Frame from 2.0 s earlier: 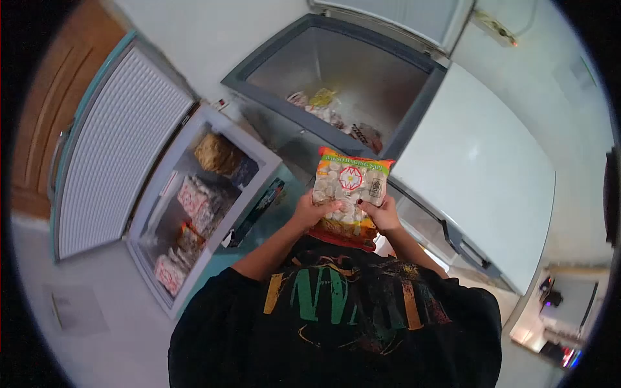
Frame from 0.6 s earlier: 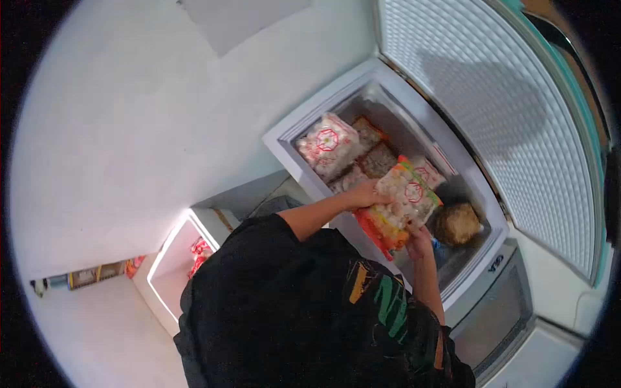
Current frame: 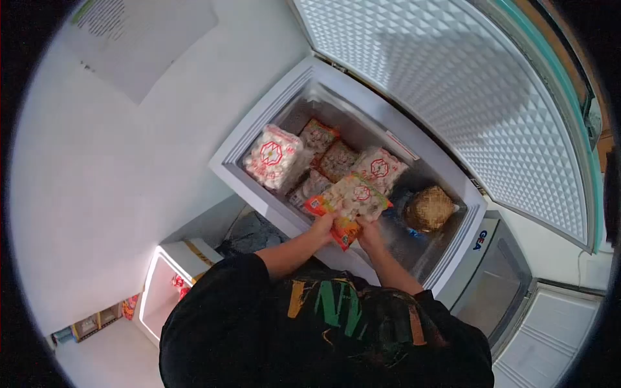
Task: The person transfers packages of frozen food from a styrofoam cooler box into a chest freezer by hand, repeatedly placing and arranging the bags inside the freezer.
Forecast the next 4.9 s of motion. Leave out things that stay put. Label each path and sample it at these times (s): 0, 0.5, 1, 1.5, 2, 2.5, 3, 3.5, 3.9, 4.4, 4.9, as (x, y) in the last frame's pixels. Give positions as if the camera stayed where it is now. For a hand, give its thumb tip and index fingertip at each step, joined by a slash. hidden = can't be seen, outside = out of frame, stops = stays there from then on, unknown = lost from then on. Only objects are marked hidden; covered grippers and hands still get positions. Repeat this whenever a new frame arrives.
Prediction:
orange-edged bag of meatballs: (349, 206) (347, 150) (337, 152) (338, 153) (344, 146) (344, 146) (344, 146) (344, 146) (344, 146) hidden hidden
left hand: (339, 208)/(342, 205) (329, 163)/(330, 162) (324, 161)/(319, 161) (343, 167)/(340, 164) (330, 213)/(329, 213) (323, 174)/(316, 173) (336, 180)/(349, 164) (327, 202)/(328, 197) (370, 206)/(369, 197) (409, 349)/(409, 344) (353, 351)/(354, 350)
right hand: (358, 218)/(361, 207) (359, 174)/(362, 170) (357, 199)/(356, 195) (362, 202)/(358, 201) (360, 224)/(358, 219) (363, 222)/(369, 223) (382, 209)/(371, 211) (373, 221)/(371, 222) (397, 264)/(394, 264) (361, 351)/(360, 349) (337, 345)/(336, 343)

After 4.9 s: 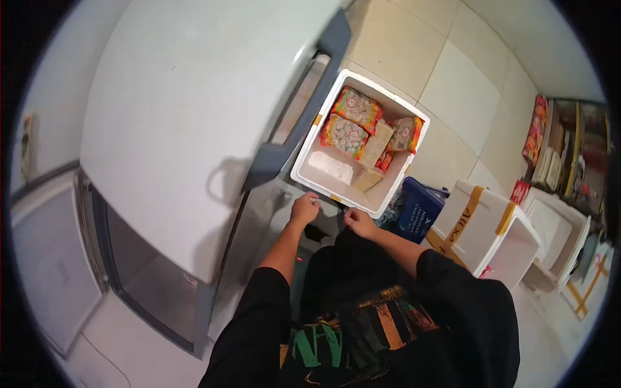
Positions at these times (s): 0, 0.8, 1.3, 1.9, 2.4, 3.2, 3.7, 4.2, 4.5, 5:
orange-edged bag of meatballs: (345, 136) (345, 136) (344, 132) (340, 142) (360, 187) (269, 309) (265, 346) outside outside (323, 386)
left hand: (317, 202)/(315, 197) (341, 143)/(335, 142) (343, 139)/(337, 142) (341, 154)/(337, 149) (346, 194)/(346, 183) (237, 374)/(236, 343) (273, 382)/(261, 371) outside outside outside
right hand: (345, 218)/(346, 219) (351, 163)/(358, 158) (358, 147)/(366, 147) (361, 164)/(358, 166) (400, 177)/(384, 171) (289, 305)/(272, 282) (281, 349)/(261, 332) outside outside outside

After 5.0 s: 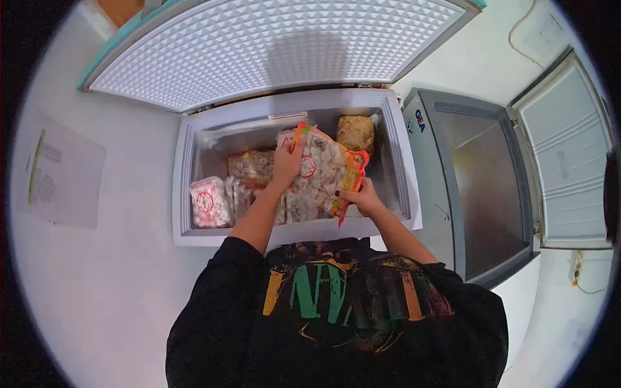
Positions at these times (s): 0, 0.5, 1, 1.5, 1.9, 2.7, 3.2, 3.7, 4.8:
orange-edged bag of meatballs: (323, 174) (321, 188) (322, 188) (314, 184) (298, 174) (276, 179) (253, 161) (244, 158) (240, 173)
left hand: (304, 138)/(296, 151) (310, 141)/(298, 151) (310, 144)/(301, 158) (312, 147)/(299, 144) (314, 146)/(298, 131) (290, 181)/(283, 179) (277, 190)/(285, 189) (264, 182)/(268, 179) (263, 188)/(255, 180)
right hand: (339, 194)/(340, 181) (338, 199)/(339, 182) (341, 200)/(335, 185) (356, 186)/(354, 170) (315, 165)/(316, 158) (311, 176)/(314, 171) (286, 167)/(295, 161) (274, 168)/(278, 164) (291, 179)/(286, 179)

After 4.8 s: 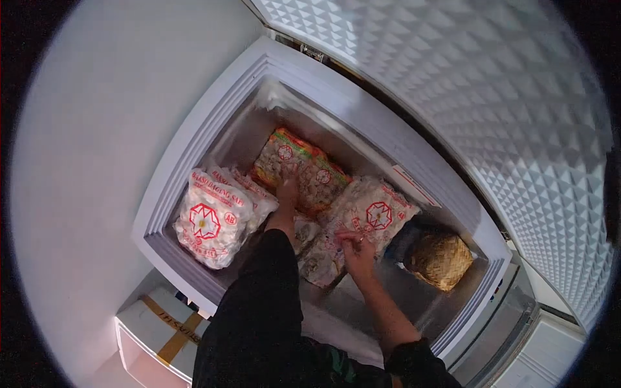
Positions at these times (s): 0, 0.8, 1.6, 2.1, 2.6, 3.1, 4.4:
left hand: (294, 182)/(292, 165) (320, 192)/(299, 176) (362, 208)/(357, 189) (304, 295)/(307, 282) (313, 283)/(323, 254) (334, 289)/(337, 280) outside
right hand: (347, 239)/(342, 235) (350, 256)/(346, 252) (387, 261)/(390, 252) (366, 314)/(364, 307) (416, 333)/(392, 310) (397, 331)/(392, 337) outside

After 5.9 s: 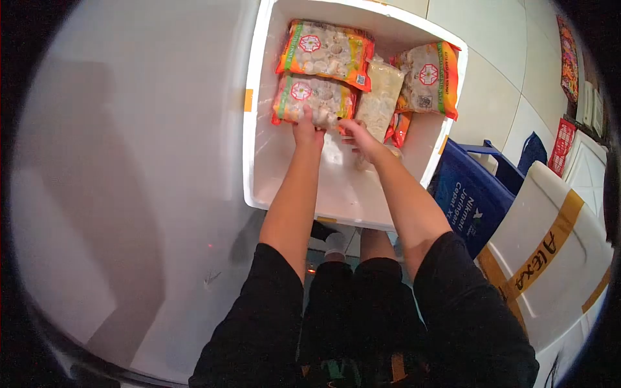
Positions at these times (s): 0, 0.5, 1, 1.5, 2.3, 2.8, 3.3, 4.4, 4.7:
orange-edged bag of meatballs: (314, 103) (321, 268) outside outside outside outside outside (406, 367) (407, 370)
left hand: (308, 105)/(304, 102) (314, 252)/(304, 229) outside outside outside outside (393, 375)/(387, 373) (397, 341)/(401, 346) (396, 344)/(397, 350)
right hand: (340, 122)/(351, 123) (366, 252)/(362, 242) outside outside outside outside (389, 376)/(383, 370) (364, 374)/(367, 373) (363, 379)/(366, 378)

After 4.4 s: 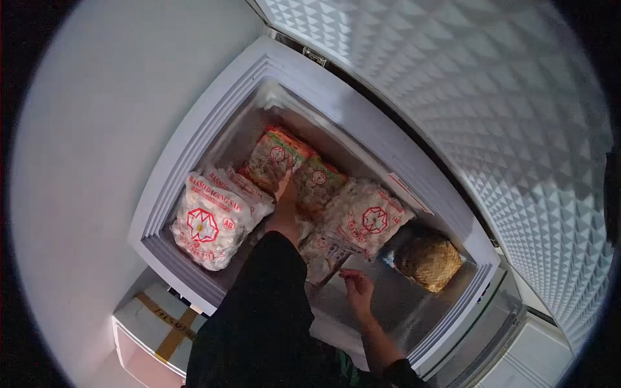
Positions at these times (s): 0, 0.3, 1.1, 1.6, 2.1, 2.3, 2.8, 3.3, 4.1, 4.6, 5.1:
orange-edged bag of meatballs: (293, 369) (293, 369) (293, 369) (293, 369) (293, 369) (293, 369) (293, 369) (293, 369) (298, 374) (303, 374) outside
left hand: (291, 180)/(286, 159) (294, 179)/(293, 159) (319, 247)/(319, 234) (416, 351)/(446, 324) (388, 351)/(383, 344) (383, 367)/(383, 363) outside (312, 379)/(312, 377) (300, 380)/(301, 378) (309, 381)/(311, 379) outside
right hand: (349, 278)/(345, 274) (353, 283)/(349, 278) (369, 328)/(367, 323) outside/(408, 384) (372, 376)/(365, 374) (345, 380)/(341, 376) (319, 384)/(319, 381) (302, 377)/(303, 375) (290, 376)/(290, 373) (287, 382)/(286, 376) outside

